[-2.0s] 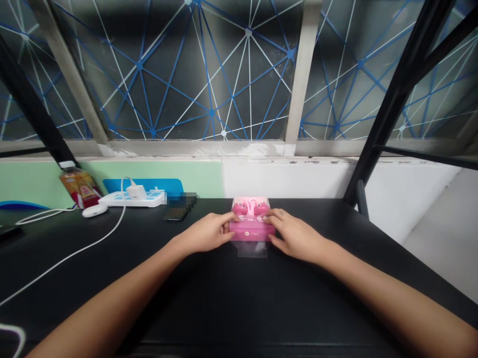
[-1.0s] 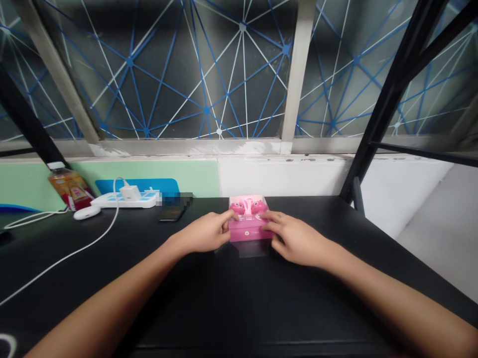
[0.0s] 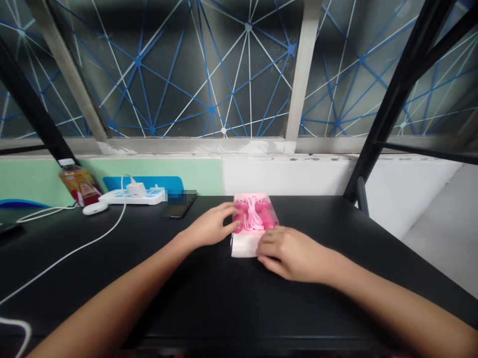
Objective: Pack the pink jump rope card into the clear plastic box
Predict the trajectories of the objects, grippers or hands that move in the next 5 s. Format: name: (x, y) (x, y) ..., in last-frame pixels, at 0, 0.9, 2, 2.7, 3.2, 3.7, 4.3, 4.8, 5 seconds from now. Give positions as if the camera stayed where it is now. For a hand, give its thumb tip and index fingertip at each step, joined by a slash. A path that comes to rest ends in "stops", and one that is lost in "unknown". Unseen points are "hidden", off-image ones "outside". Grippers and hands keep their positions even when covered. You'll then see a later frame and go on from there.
pink jump rope on card: (253, 225) (258, 260) (256, 259) (257, 251) (257, 250) (262, 247) (259, 231) (255, 227) (255, 222)
clear plastic box: (254, 215) (253, 203) (251, 203) (251, 203) (249, 204) (257, 208) (258, 213) (255, 218) (255, 218)
left hand: (241, 223)/(244, 216) (236, 212)/(237, 200) (238, 240)/(233, 233) (235, 216)/(239, 208) (230, 220)/(236, 220) (236, 223)/(246, 214) (237, 226)/(250, 219) (235, 220)/(245, 224) (243, 247)/(250, 222)
right hand: (264, 260)/(263, 264) (273, 231)/(269, 221) (272, 237)/(267, 229) (260, 272)/(242, 260) (257, 269)/(243, 256) (255, 314)/(251, 289) (261, 291)/(250, 262) (271, 244)/(262, 219) (272, 236)/(265, 214)

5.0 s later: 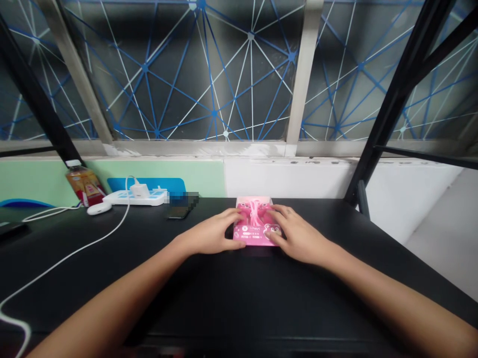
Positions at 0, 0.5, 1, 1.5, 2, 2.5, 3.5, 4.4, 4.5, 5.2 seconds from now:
pink jump rope on card: (255, 221) (254, 220) (254, 219) (253, 218) (252, 216) (253, 223) (258, 256) (259, 260) (260, 260) (259, 253)
clear plastic box: (255, 218) (254, 221) (254, 220) (253, 219) (252, 217) (253, 216) (252, 204) stops
left hand: (244, 243)/(250, 221) (238, 230)/(243, 223) (239, 231)/(244, 223) (235, 230)/(247, 223) (242, 225)/(247, 219) (242, 222)/(246, 222) (238, 210)/(241, 204) (244, 241)/(239, 236) (243, 241)/(240, 236) (248, 230)/(244, 224)
right hand: (270, 234)/(264, 214) (276, 230)/(271, 225) (275, 232)/(270, 224) (273, 238)/(268, 238) (266, 240)/(258, 224) (265, 248)/(258, 219) (274, 244)/(271, 248) (272, 242)/(272, 234) (272, 240)/(270, 234) (262, 272)/(246, 255)

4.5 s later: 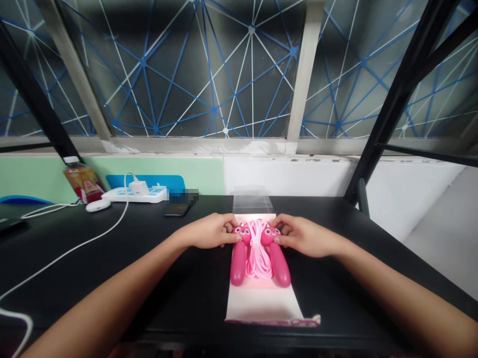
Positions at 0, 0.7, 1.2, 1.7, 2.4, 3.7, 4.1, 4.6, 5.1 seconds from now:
pink jump rope on card: (259, 259) (259, 252) (258, 251) (260, 239) (254, 223) (255, 217) stops
clear plastic box: (253, 203) (253, 203) (249, 204) (257, 209) (255, 213) (255, 218) stops
left hand: (243, 240)/(239, 233) (247, 228)/(243, 221) (231, 214)/(238, 211) (239, 223)/(248, 220) (235, 223)/(242, 223) (239, 229)/(244, 221) (238, 229)/(247, 218) (238, 229)/(248, 221) (241, 232)/(248, 222)
right hand: (272, 239)/(270, 232) (262, 272)/(245, 254) (261, 268)/(246, 255) (257, 280)/(251, 260) (268, 271)/(250, 253) (277, 232)/(273, 221) (270, 244)/(267, 238) (272, 234)/(270, 234) (273, 229)/(266, 222)

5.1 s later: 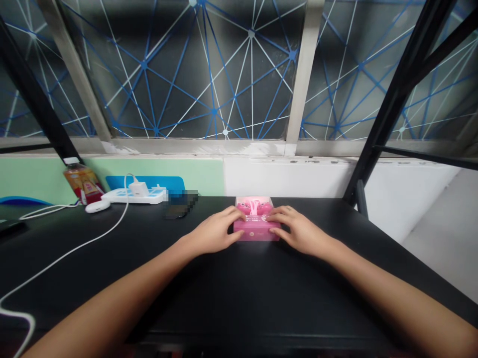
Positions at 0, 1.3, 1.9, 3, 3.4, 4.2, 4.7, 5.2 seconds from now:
pink jump rope on card: (254, 219) (256, 220) (255, 220) (253, 226) (257, 248) (258, 260) (260, 254) (263, 248)
clear plastic box: (254, 219) (256, 221) (255, 221) (254, 215) (254, 207) (257, 201) stops
left hand: (241, 233)/(248, 223) (243, 225)/(248, 225) (243, 223)/(248, 225) (242, 230)/(244, 224) (244, 214)/(241, 211) (248, 238)/(244, 233) (250, 234)/(246, 230) (254, 230)/(249, 225)
right hand: (273, 230)/(265, 222) (276, 226)/(267, 223) (275, 227)/(266, 225) (263, 269)/(260, 266) (281, 316)/(266, 322) (269, 241)/(267, 231) (274, 233)/(270, 226) (267, 259)/(255, 237)

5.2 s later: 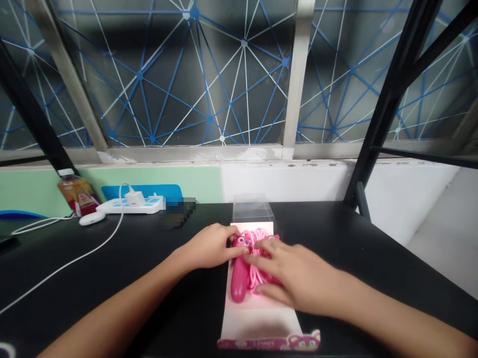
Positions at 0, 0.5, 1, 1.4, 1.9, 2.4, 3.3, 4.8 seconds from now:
pink jump rope on card: (256, 272) (261, 272) (261, 270) (265, 268) (262, 260) (259, 247) (250, 243) (251, 236)
clear plastic box: (252, 211) (254, 210) (253, 215) (254, 217) (258, 230) (259, 231) (251, 232) (252, 236)
left hand: (247, 251)/(241, 243) (239, 227)/(242, 215) (236, 226)/(242, 224) (237, 229)/(243, 225) (240, 243)/(249, 235) (240, 243)/(251, 237) (239, 246)/(242, 239) (231, 258)/(240, 243)
right hand: (258, 289)/(246, 261) (262, 296)/(244, 275) (264, 287)/(245, 270) (264, 287)/(249, 268) (256, 300)/(247, 275) (260, 307)/(248, 276) (266, 282)/(256, 276) (278, 257)/(267, 241)

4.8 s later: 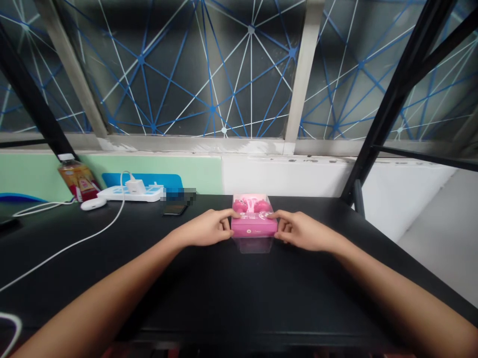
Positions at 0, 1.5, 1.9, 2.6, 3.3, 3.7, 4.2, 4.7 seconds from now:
pink jump rope on card: (252, 216) (253, 217) (251, 216) (253, 218) (252, 224) (255, 234) (257, 257) (258, 258)
clear plastic box: (252, 217) (253, 217) (251, 216) (253, 219) (252, 215) (256, 214) (256, 203) (253, 202)
left hand: (233, 234)/(241, 222) (243, 230)/(245, 218) (239, 228)/(242, 221) (237, 228)/(243, 223) (241, 224)/(241, 223) (243, 222)/(242, 218) (241, 213)/(242, 202) (245, 236)/(237, 231)
right hand: (277, 235)/(267, 221) (271, 230)/(263, 219) (271, 226)/(263, 219) (273, 225)/(266, 223) (264, 253)/(259, 219) (270, 284)/(273, 295) (279, 317)/(266, 310) (267, 238)/(266, 229)

